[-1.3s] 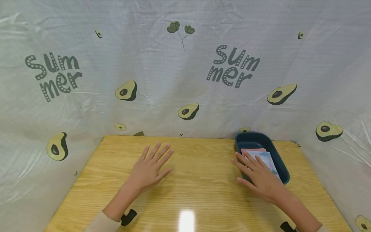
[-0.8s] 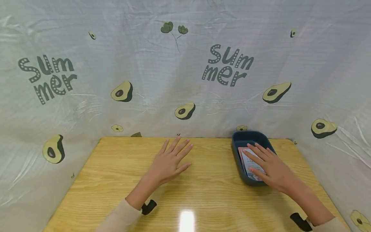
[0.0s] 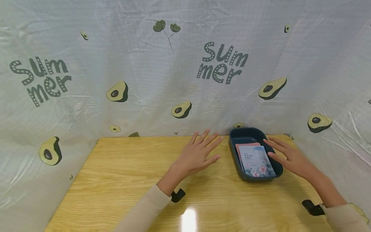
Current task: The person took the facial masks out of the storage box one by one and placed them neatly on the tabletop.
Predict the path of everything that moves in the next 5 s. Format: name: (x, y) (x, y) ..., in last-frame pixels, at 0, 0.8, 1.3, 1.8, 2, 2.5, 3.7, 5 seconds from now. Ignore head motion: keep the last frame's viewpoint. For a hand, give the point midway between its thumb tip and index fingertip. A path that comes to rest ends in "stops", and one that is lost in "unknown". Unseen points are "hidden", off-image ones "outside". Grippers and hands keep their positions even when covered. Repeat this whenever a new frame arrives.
blue floral facial mask packet: (257, 161) (257, 161) (257, 161) (257, 161) (259, 162) (260, 160) (258, 159) (212, 130)
left hand: (219, 147) (250, 141) (251, 141) (251, 145) (249, 149) (250, 149) (253, 140) (209, 112)
right hand: (263, 148) (276, 154) (274, 154) stops

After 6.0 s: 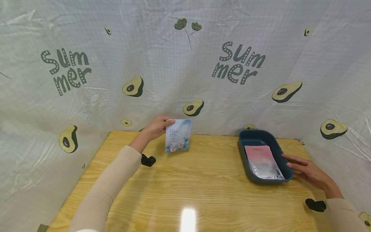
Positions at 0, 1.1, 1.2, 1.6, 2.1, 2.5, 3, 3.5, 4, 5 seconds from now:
blue floral facial mask packet: (178, 135) (166, 146) stops
left hand: (174, 121) (160, 134) (160, 134) (161, 133) (157, 129) (158, 129) (188, 128) (216, 130) (238, 132) (263, 144)

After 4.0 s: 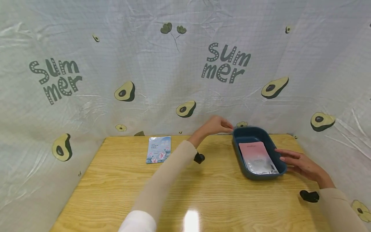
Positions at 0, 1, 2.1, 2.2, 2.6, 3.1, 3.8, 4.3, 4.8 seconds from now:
pink and silver facial mask packet: (258, 158) (258, 158) (258, 157) (259, 157) (260, 155) (260, 155) (260, 153) (260, 153) (260, 150)
left hand: (230, 130) (256, 141) (253, 143) (254, 142) (260, 138) (255, 137) (253, 141) (250, 140) (250, 138)

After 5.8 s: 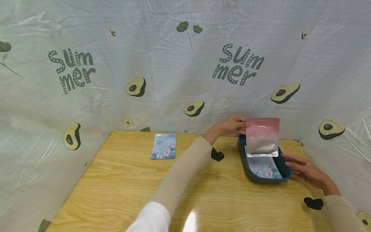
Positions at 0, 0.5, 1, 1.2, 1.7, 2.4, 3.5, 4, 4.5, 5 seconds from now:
pink and silver facial mask packet: (263, 137) (246, 128) (222, 130) (214, 133) (198, 137) (191, 143) stops
left hand: (249, 125) (232, 118) (206, 120) (200, 124) (188, 130) (183, 133) (178, 130) (177, 130) (176, 129) (183, 126)

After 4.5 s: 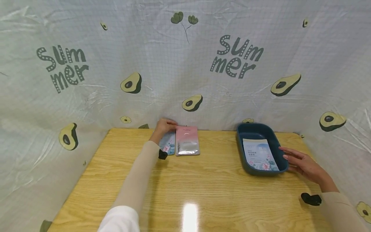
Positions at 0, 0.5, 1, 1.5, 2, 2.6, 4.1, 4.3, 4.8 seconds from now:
left hand: (174, 126) (181, 122) (211, 123) (234, 122) (255, 125) (268, 123) (258, 144) (258, 143) (264, 140)

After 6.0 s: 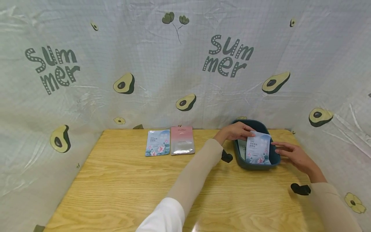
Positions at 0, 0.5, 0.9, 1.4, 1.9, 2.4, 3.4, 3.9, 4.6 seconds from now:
blue floral facial mask packet: (258, 148) (257, 147) (257, 148) (257, 146) (256, 141) (251, 131) (229, 125) (218, 128) (211, 137)
left hand: (253, 135) (251, 136) (249, 136) (248, 133) (245, 127) (235, 119) (218, 113) (207, 117) (198, 127)

